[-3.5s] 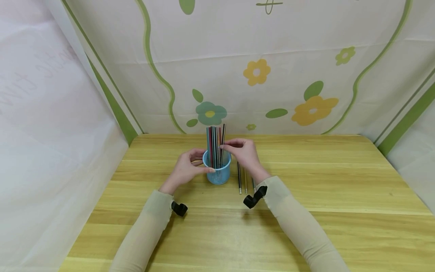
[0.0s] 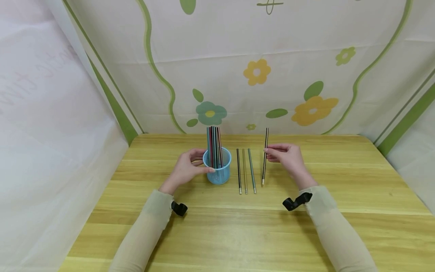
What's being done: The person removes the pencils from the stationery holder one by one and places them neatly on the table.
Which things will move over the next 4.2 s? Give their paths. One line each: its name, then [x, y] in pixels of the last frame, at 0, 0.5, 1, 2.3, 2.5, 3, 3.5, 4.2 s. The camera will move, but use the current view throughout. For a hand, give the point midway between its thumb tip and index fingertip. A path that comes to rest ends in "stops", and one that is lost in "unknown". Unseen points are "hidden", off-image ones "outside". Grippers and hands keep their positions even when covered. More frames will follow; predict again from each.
black pencil with pale stripes: [265, 156] [265, 166] [263, 171] stops
right hand: [267, 148] [265, 158] [262, 162] [260, 163] [260, 163] [263, 159] [264, 154] [248, 150]

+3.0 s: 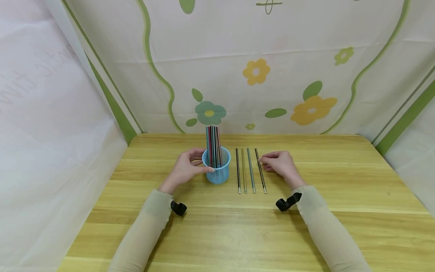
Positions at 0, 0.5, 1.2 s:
right hand: [262, 159] [263, 153] [247, 149]

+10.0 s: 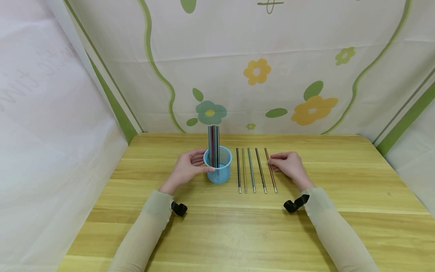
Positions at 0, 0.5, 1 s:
right hand: [270, 159] [274, 154] [264, 150]

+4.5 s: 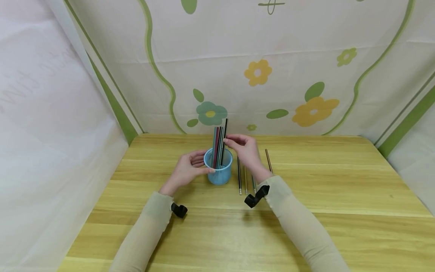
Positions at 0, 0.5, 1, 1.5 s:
black pencil: [224, 144] [229, 141] [242, 128] [257, 126]
right hand: [225, 138] [231, 134] [245, 123] [260, 120]

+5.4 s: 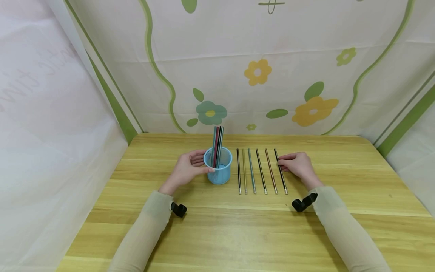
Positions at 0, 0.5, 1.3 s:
right hand: [280, 161] [284, 155] [283, 144]

